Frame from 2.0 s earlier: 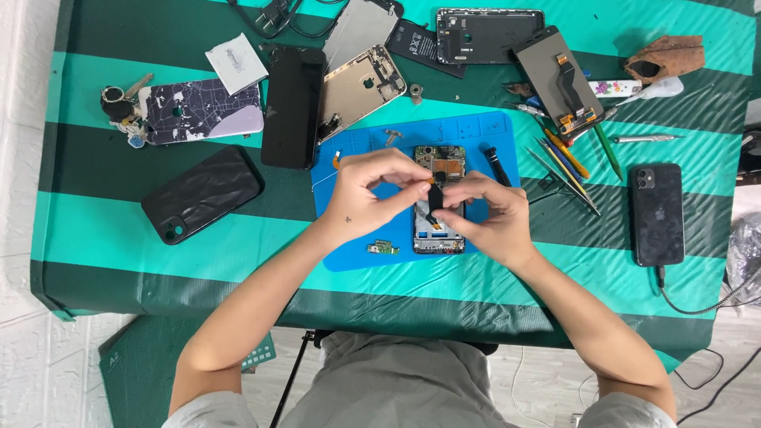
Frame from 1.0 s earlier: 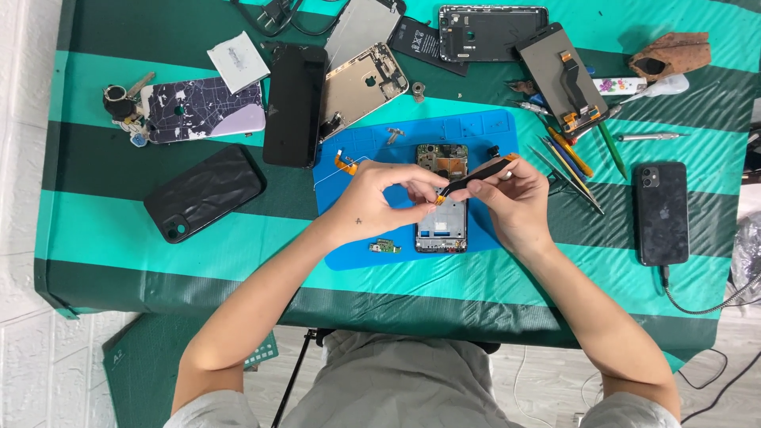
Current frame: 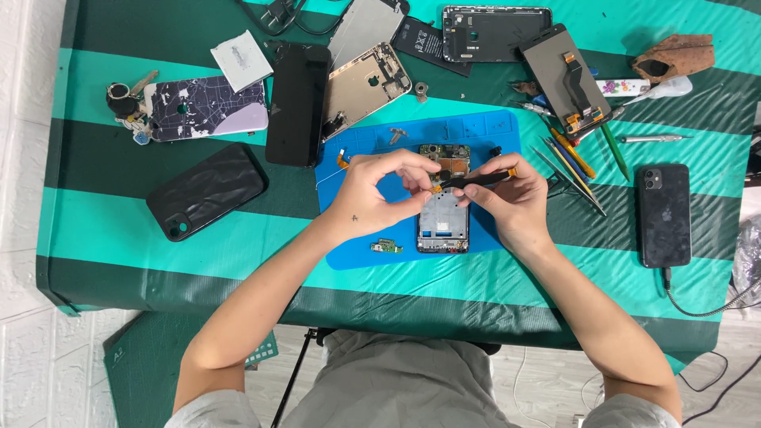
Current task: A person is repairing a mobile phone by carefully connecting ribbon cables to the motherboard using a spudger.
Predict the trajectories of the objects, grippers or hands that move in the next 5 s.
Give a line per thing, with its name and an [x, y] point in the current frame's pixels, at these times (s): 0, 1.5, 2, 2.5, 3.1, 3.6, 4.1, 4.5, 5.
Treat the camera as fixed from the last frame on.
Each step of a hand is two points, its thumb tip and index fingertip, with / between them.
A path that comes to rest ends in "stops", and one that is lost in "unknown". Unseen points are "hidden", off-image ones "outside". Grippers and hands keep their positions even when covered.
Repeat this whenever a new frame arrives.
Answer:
black ribbon cable with orange ends: [479, 180] [486, 160] [460, 184] [433, 210] stops
left hand: [427, 194]/[440, 170] [387, 156]/[410, 146] [386, 160]/[410, 153] [408, 190]/[411, 178] [415, 187]/[415, 180] [415, 185]/[415, 178] [413, 182]/[418, 181] [409, 182]/[422, 182] [418, 189]/[416, 186]
right hand: [465, 187]/[480, 175] [510, 166]/[519, 161] [485, 190]/[502, 197] [436, 253]/[448, 250] [439, 246]/[451, 247] [442, 243]/[453, 243] [442, 238]/[452, 240] [444, 237]/[454, 240] [447, 245]/[453, 245]

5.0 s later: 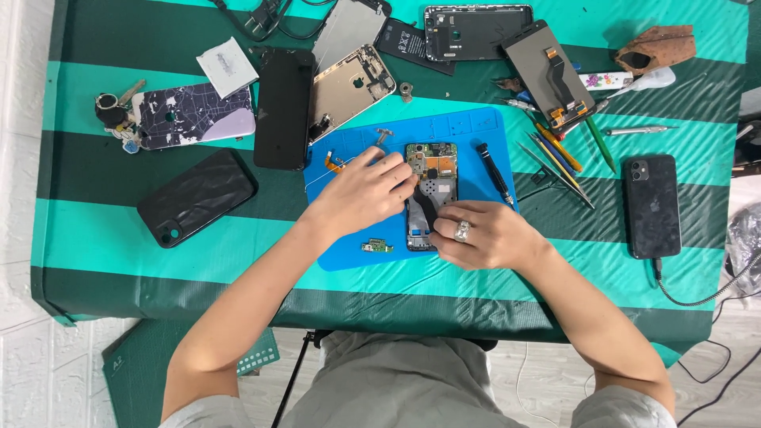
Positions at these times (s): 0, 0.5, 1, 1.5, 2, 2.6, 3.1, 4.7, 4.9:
left hand: [407, 187]/[406, 184] [406, 182]/[404, 188] [397, 175]/[407, 179] [404, 178]/[415, 180] [407, 171]/[413, 180] [411, 167]/[410, 182] [407, 168]/[413, 182] [356, 141]/[362, 141] [356, 148]/[364, 145]
right hand: [437, 242]/[443, 242] [442, 231]/[447, 239] [449, 231]/[452, 239] [444, 234]/[446, 243] [445, 234]/[447, 241] [442, 238]/[444, 243] [436, 240]/[440, 244] outside/[517, 423] outside

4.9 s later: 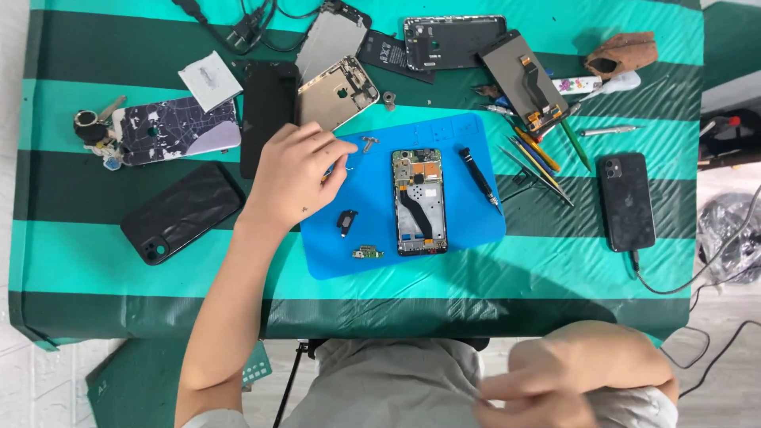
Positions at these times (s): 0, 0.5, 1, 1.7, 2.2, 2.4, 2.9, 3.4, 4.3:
small green circuit board: [367, 252] [367, 252] [370, 244] [423, 200] [456, 179] stops
small black speaker module: [346, 221] [346, 221] hidden hidden [352, 224] [350, 225] [381, 198] [420, 212] [446, 201]
left hand: [345, 154]/[353, 150] [357, 223]/[358, 211] [366, 256]/[367, 248] [390, 226]/[381, 209] [355, 236]/[356, 216] [354, 234]/[360, 221] [387, 200]/[397, 189] [417, 217]/[418, 195] [394, 187]/[394, 168]
right hand: [593, 422]/outside [627, 418]/[556, 395] [465, 273]/[474, 279] [434, 201]/[431, 199] [461, 201]/[472, 196] [435, 243]/[449, 221] [427, 250]/[450, 240] [422, 233]/[432, 223] [454, 215]/[452, 195]

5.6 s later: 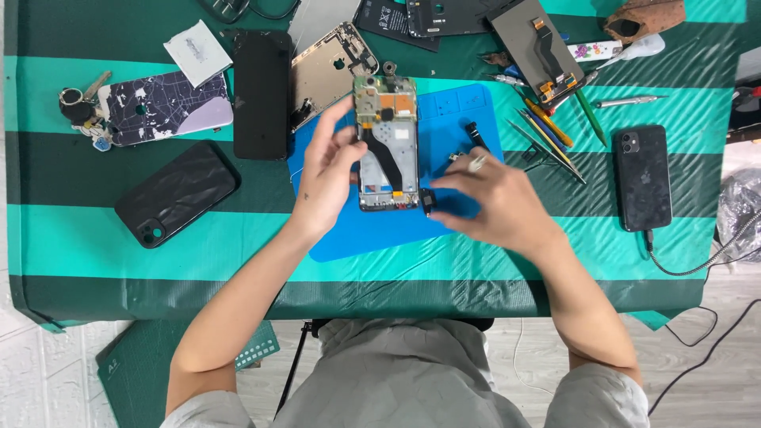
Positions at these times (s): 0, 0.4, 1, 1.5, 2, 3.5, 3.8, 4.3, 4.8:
black ribbon cable with orange ends: [382, 156] [377, 150] [383, 140] [411, 146] [423, 148] [430, 158] [432, 162] [432, 163] [419, 147]
open phone chassis with motherboard: [388, 143] [381, 133] [380, 123] [413, 128] [424, 125] [435, 132] [441, 138] [437, 136] [421, 122]
small black speaker module: [428, 202] [428, 198] [433, 184] [430, 190] [421, 192] [425, 197] [426, 199] [425, 199] [416, 189]
left hand: [363, 143]/[361, 99] [364, 136]/[359, 93] [354, 126]/[341, 88] [391, 151]/[370, 95] [404, 173]/[382, 97] [418, 201]/[397, 101] [418, 203]/[406, 107] [416, 203]/[403, 103] [408, 191]/[376, 92]
right hand: [435, 210]/[436, 189] [435, 200]/[424, 189] [442, 185]/[430, 179] [439, 200]/[443, 187] [441, 193]/[433, 187] [453, 181]/[452, 162] [452, 183]/[455, 177] [457, 181]/[461, 175] [455, 183]/[477, 151]

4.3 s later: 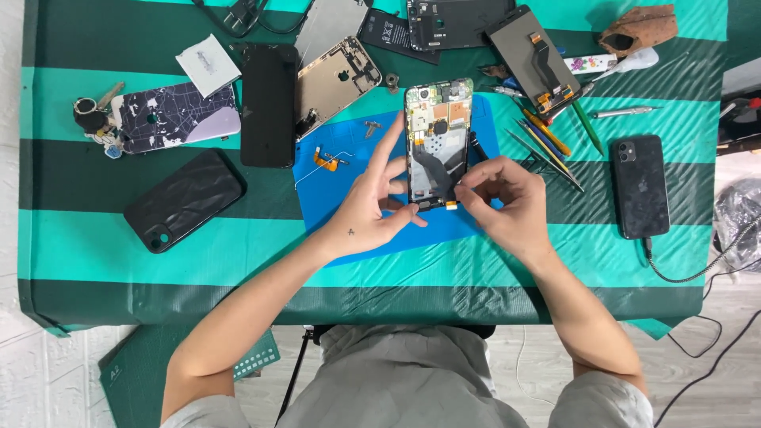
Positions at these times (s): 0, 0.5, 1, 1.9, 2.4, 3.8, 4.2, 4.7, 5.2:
black ribbon cable with orange ends: [433, 170] [420, 155] [431, 168] [430, 161] [428, 155] [387, 139] [387, 140] [396, 147] [404, 149]
open phone chassis with motherboard: [438, 144] [422, 131] [436, 142] [436, 139] [436, 132] [389, 111] [391, 113] [403, 123] [407, 126]
small green circuit board: hidden hidden hidden hidden hidden [459, 168] [454, 174] [435, 200] [432, 197]
left hand: [417, 209]/[405, 113] [409, 198]/[379, 102] [415, 210]/[398, 116] [418, 206]/[403, 119] [418, 202]/[404, 120] [395, 164]/[365, 106] [395, 164]/[368, 108] [401, 171]/[382, 117] [406, 174]/[387, 121]
right hand: [458, 188]/[461, 182] [455, 190]/[476, 159] [431, 206]/[437, 189] [430, 202]/[437, 190] [440, 195]/[444, 181] [466, 175]/[458, 166] [456, 184]/[455, 172] [442, 195]/[442, 199] [437, 199]/[441, 202]

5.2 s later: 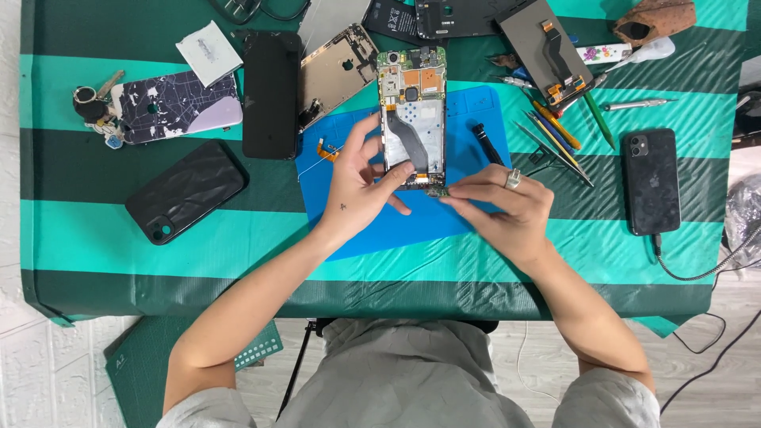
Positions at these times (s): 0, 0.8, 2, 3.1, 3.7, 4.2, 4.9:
open phone chassis with motherboard: [413, 118] [411, 118] [421, 116] [423, 116] [425, 116] [430, 123] [426, 117]
small green circuit board: [438, 191] [457, 182] [441, 186] [441, 195] [445, 198] [446, 204] [439, 204]
left hand: [411, 168]/[392, 112] [411, 167]/[390, 112] [423, 180]/[399, 114] [428, 189]/[399, 112] [431, 193]/[399, 110] [434, 197]/[404, 114] [433, 199]/[399, 110]
right hand: [442, 193]/[446, 197] [461, 186]/[452, 170] [444, 201]/[454, 185] [435, 205]/[439, 193] [436, 206]/[434, 188] [435, 207]/[434, 194] [440, 209]/[439, 201]

